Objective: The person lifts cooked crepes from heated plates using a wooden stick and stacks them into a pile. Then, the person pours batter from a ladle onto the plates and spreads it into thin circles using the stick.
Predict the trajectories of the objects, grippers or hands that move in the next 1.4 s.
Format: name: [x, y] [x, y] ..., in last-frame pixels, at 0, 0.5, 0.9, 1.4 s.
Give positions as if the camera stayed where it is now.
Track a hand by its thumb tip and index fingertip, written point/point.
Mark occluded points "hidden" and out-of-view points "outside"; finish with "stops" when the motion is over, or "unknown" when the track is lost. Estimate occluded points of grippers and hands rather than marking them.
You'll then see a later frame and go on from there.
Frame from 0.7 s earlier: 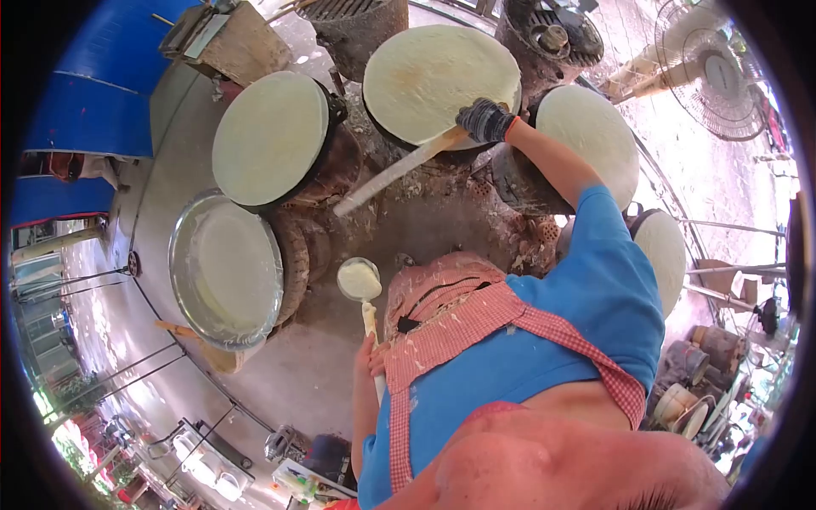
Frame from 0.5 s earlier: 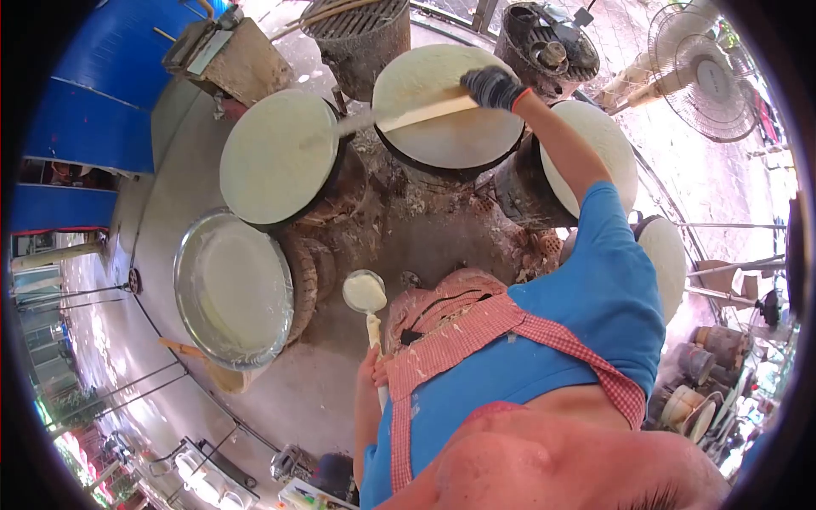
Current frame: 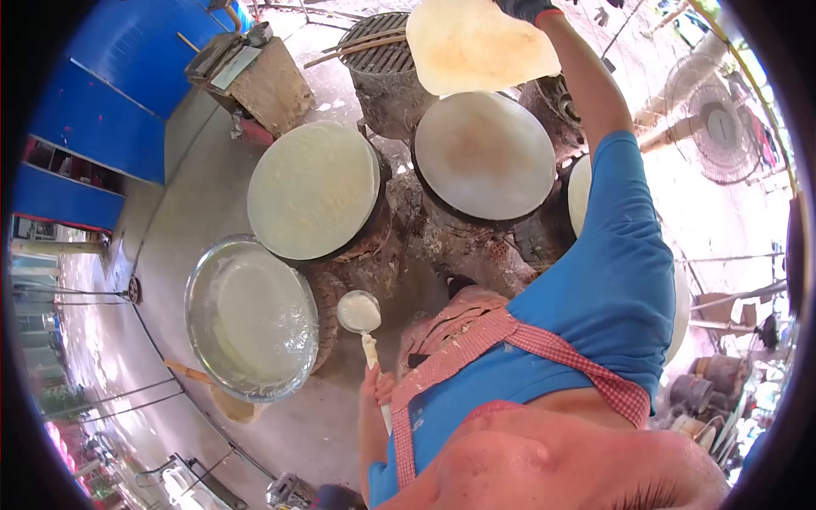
flat wooden stick: [444, 99] [437, 57] [432, 34] [277, 162]
long-handled batter ladle: [369, 346] [365, 305] [355, 288] [280, 343]
thin round cooked crepe: [482, 45] [413, 1] [394, 34] [358, 51]
left hand: [371, 364]/[376, 374] [375, 324]/[384, 327] [363, 309]/[366, 292] [292, 356]/[288, 343]
right hand: outside outside [426, 59]/[438, 68] [323, 146]/[325, 141]

